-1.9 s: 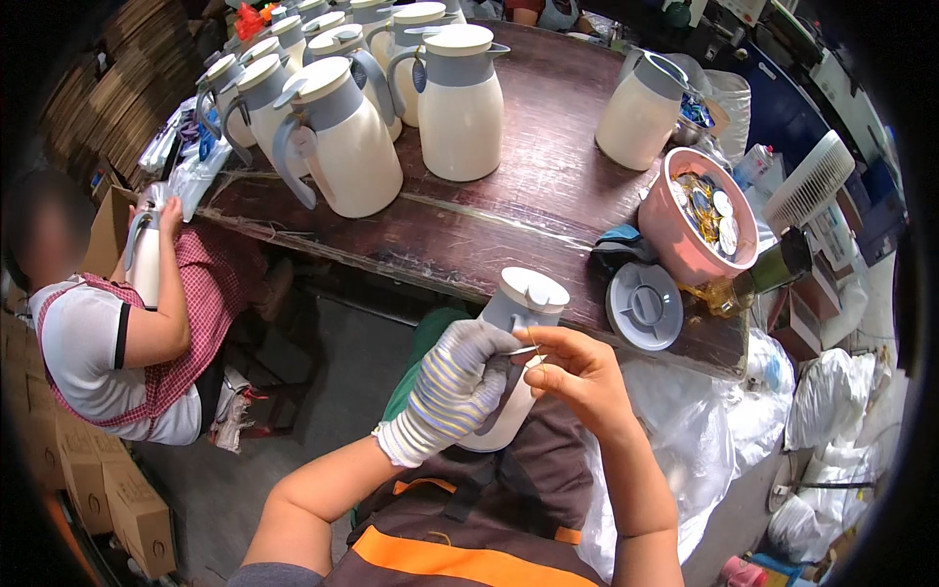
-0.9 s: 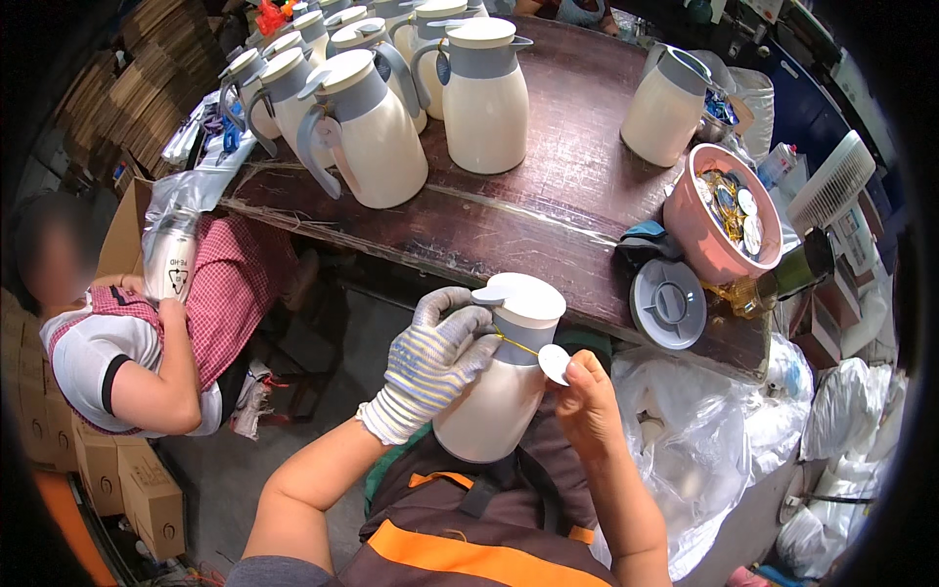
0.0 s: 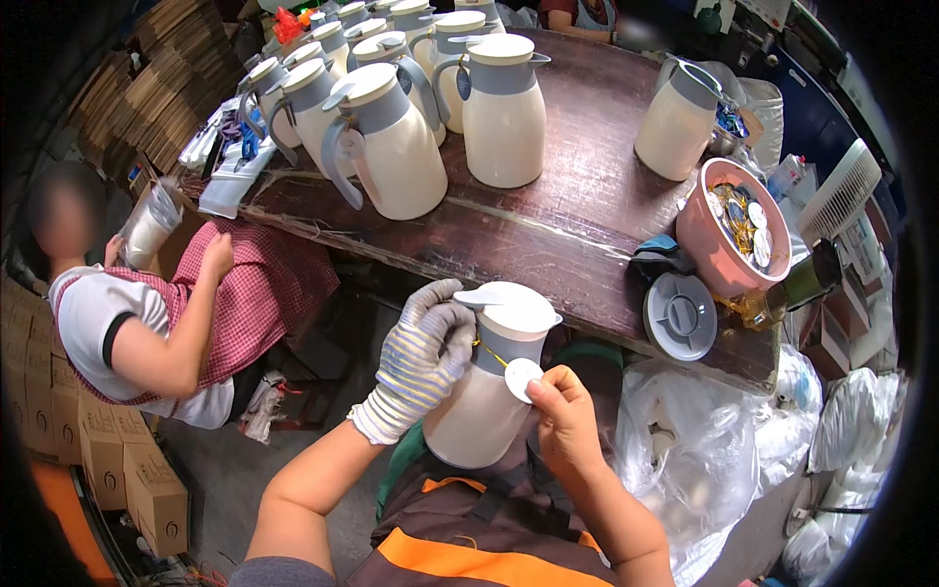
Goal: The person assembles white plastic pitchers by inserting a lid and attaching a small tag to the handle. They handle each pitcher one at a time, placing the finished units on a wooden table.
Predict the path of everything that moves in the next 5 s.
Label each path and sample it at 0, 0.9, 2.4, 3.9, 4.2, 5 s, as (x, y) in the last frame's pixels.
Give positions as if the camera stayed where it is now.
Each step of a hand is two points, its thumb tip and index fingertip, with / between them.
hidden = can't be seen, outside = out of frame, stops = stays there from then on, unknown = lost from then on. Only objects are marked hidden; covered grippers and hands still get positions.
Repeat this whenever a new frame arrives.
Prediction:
white pitcher with grey handle: (486, 379) (461, 373) (354, 150) (346, 146) stops
white pitcher with grey handle: (676, 122) (676, 122) (676, 122) (669, 111) (669, 118) (531, 418)
round tag with gold string: (524, 380) (422, 316) hidden hidden hidden hidden
left hand: (470, 334)/(467, 317) (436, 337)/(426, 297) (401, 227)/(398, 199) (484, 261)/(485, 251) (481, 268)/(483, 257) (521, 384)/(525, 358)
right hand: (533, 384)/(539, 389) (527, 403)/(530, 396) (564, 420)/(561, 420) (665, 106)/(677, 89) (676, 85)/(701, 82) (669, 407)/(660, 400)

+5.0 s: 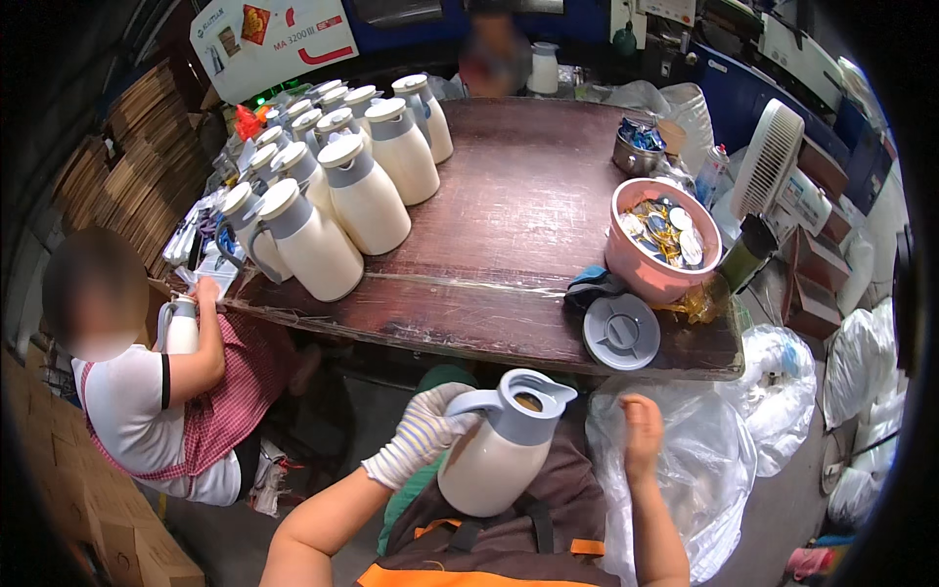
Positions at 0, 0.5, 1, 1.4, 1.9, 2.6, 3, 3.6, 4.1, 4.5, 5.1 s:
white pitcher with grey handle: (499, 446) (534, 433) (533, 441) (518, 445) (530, 451) (484, 477) (497, 450) (497, 455) (503, 388) (509, 401) (506, 406)
white pitcher lid: hidden hidden hidden hidden (590, 438) (500, 483) (566, 409) (554, 398) (509, 328) (517, 338) (510, 337)
left hand: (482, 418)/(483, 396) (541, 409)/(543, 396) (538, 418)/(542, 403) (508, 431)/(513, 412) (536, 453)/(544, 428) (540, 420)/(559, 411) (517, 412)/(519, 391) (528, 463)/(525, 463) (524, 408)/(533, 408) (530, 406)/(534, 407) (482, 386)/(517, 409)
right hand: (633, 416)/(624, 412) (616, 463)/(625, 456) (580, 464)/(592, 453) (572, 463)/(588, 450) (575, 458)/(602, 394) (503, 509)/(478, 480) (553, 423)/(555, 380) (547, 417)/(538, 374) (696, 252)/(700, 239) (702, 232)/(705, 225) (693, 254)/(693, 241)

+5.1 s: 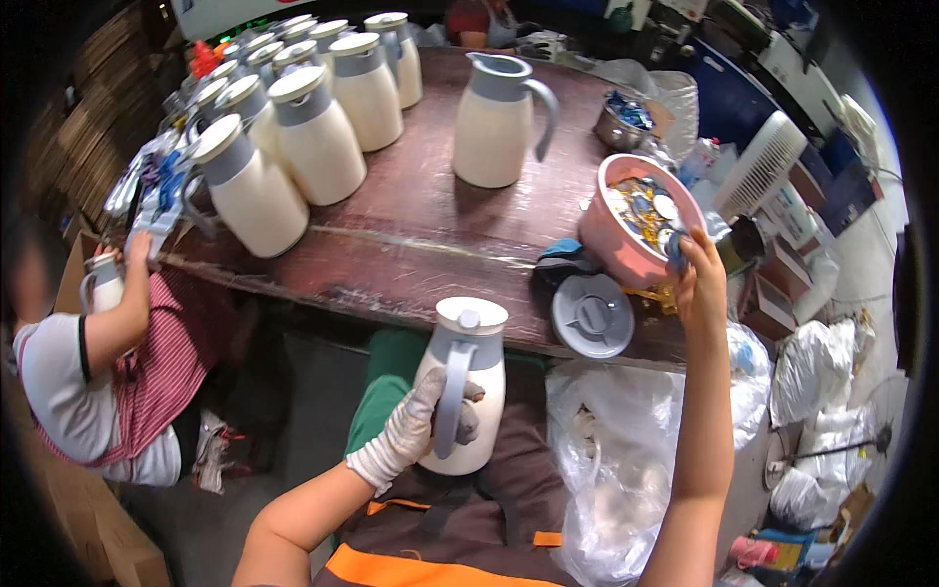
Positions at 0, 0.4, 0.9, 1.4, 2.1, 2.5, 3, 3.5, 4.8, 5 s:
white pitcher with grey handle: (462, 390) (462, 390) (459, 391) (458, 391) (458, 390) (445, 419) (439, 428) (322, 236) (277, 188) (277, 188)
white pitcher with grey handle: (493, 122) (493, 122) (493, 122) (493, 122) (493, 122) (493, 122) (493, 122) (493, 122) (461, 231) (459, 318)
round tag with gold string: (676, 251) (464, 390) (435, 371) (437, 381) (471, 377) (524, 403) (520, 446) (251, 209) hidden hidden
white pitcher lid: (471, 314) (480, 317) (474, 315) (473, 315) (470, 312) (469, 345) (461, 362) (296, 158) (244, 133) (244, 133)
left hand: (438, 371)/(475, 395) (458, 396)/(468, 389) (430, 361)/(433, 365) (452, 371)/(449, 376) (460, 393)/(459, 360) (426, 383)/(427, 365) (433, 393)/(419, 367) (263, 236)/(240, 209) (397, 234)/(385, 203) (381, 293)/(369, 265)
right hand: (681, 243)/(680, 229) (485, 378)/(487, 371) (497, 381)/(491, 367) (489, 397)/(485, 392) (466, 394)/(477, 372) (516, 403)/(528, 409) (504, 451)/(521, 457) (524, 424)/(526, 404) (501, 304)/(505, 259) (597, 399)/(589, 389)

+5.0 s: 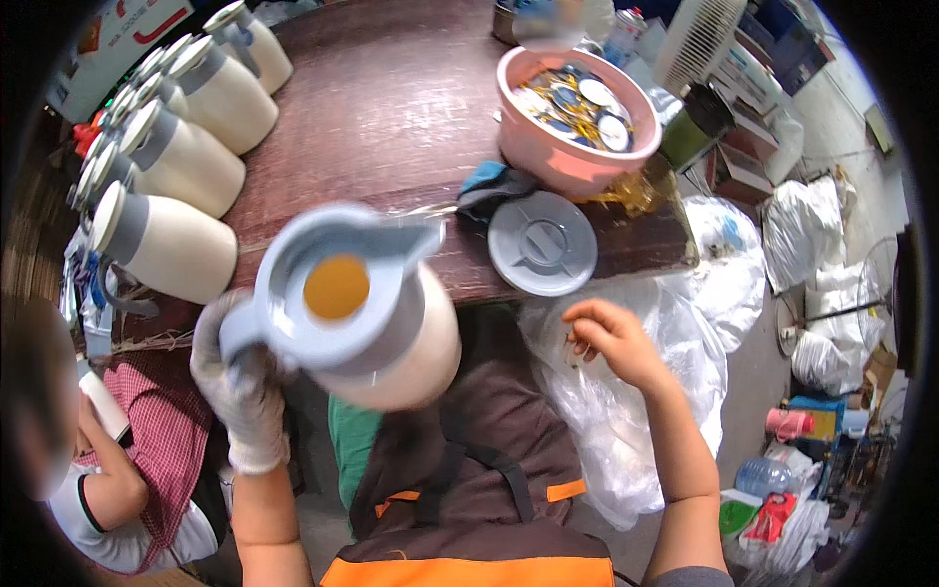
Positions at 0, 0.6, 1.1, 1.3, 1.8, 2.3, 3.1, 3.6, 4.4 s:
white pitcher with grey handle: (367, 316) (438, 415) (445, 424) (412, 427) (394, 446) (422, 412) (396, 425) (387, 434) (407, 372)
white pitcher lid: hidden hidden (539, 399) (501, 397) (382, 533) (502, 370) (419, 452) (420, 451) (392, 302)
left hand: (251, 341)/(246, 301) (411, 419)/(401, 392) (448, 431)/(443, 402) (444, 437)/(436, 408) (428, 370)/(428, 344) (480, 445)/(471, 415) (400, 387)/(401, 349) (463, 482)/(467, 459) (440, 388)/(449, 382)
right hand: (574, 339)/(563, 328) (558, 351)/(566, 347) (552, 372)/(527, 346) (514, 376)/(520, 334) (451, 516)/(406, 483) (502, 348)/(503, 311) (464, 483)/(443, 432) (441, 458)/(411, 380) (620, 76)/(622, 72)

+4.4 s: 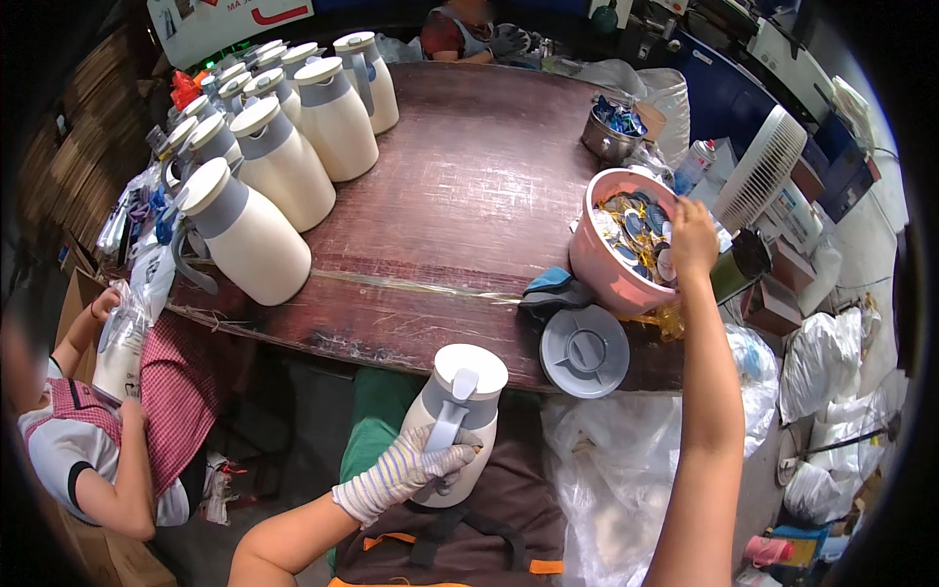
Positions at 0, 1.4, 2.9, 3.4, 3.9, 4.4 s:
white pitcher with grey handle: (452, 429) (425, 433) (383, 463) (212, 251) (198, 224) (198, 224)
round tag with gold string: (671, 232) (401, 416) (441, 459) hidden hidden hidden
white pitcher lid: (469, 370) (422, 372) (372, 405) (172, 207) (165, 183) (165, 183)
plastic bag of lids: (616, 484) (616, 484) (616, 484) (616, 484) (616, 484) (635, 486)
left hand: (473, 448)/(480, 446) (397, 423)/(394, 412) (342, 431)/(333, 397) (192, 255)/(182, 249) (297, 367)/(290, 352) (573, 481)/(579, 471)
right hand: (683, 207)/(686, 202) (493, 429)/(466, 413) (463, 479)/(474, 471) (497, 473)/(502, 469) (571, 495)/(586, 482) (533, 440)/(561, 429)

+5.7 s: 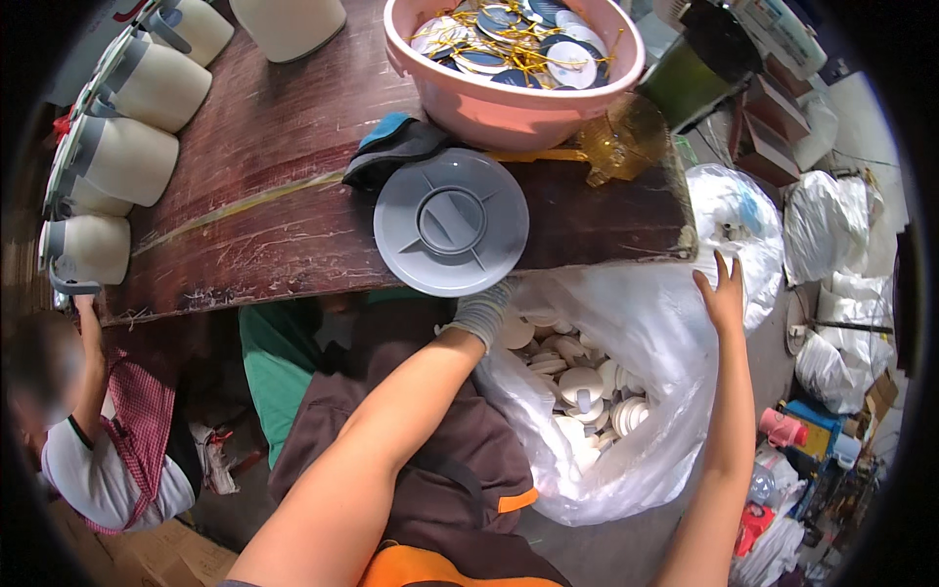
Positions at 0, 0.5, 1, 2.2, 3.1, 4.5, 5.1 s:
white pitcher with grey handle: (288, 23) (288, 23) (288, 23) (288, 23) (229, 63) (344, 399) (334, 399)
white pitcher lid: hidden hidden hidden hidden hidden (565, 455) (455, 417)
plastic bag of lids: (594, 393) (587, 399) (595, 419) (510, 449) stops
left hand: (510, 278)/(507, 268) (527, 311)/(519, 293) (512, 540)/(525, 522) (255, 267)/(247, 238) (204, 261)/(204, 254) (308, 434)/(308, 405) (326, 467)/(325, 436)
right hand: (703, 281)/(723, 261) (654, 436)/(668, 429) (672, 445)/(680, 436) (481, 329)/(463, 302) (229, 83)/(230, 54) (548, 461)/(571, 444) (491, 404)/(488, 372)

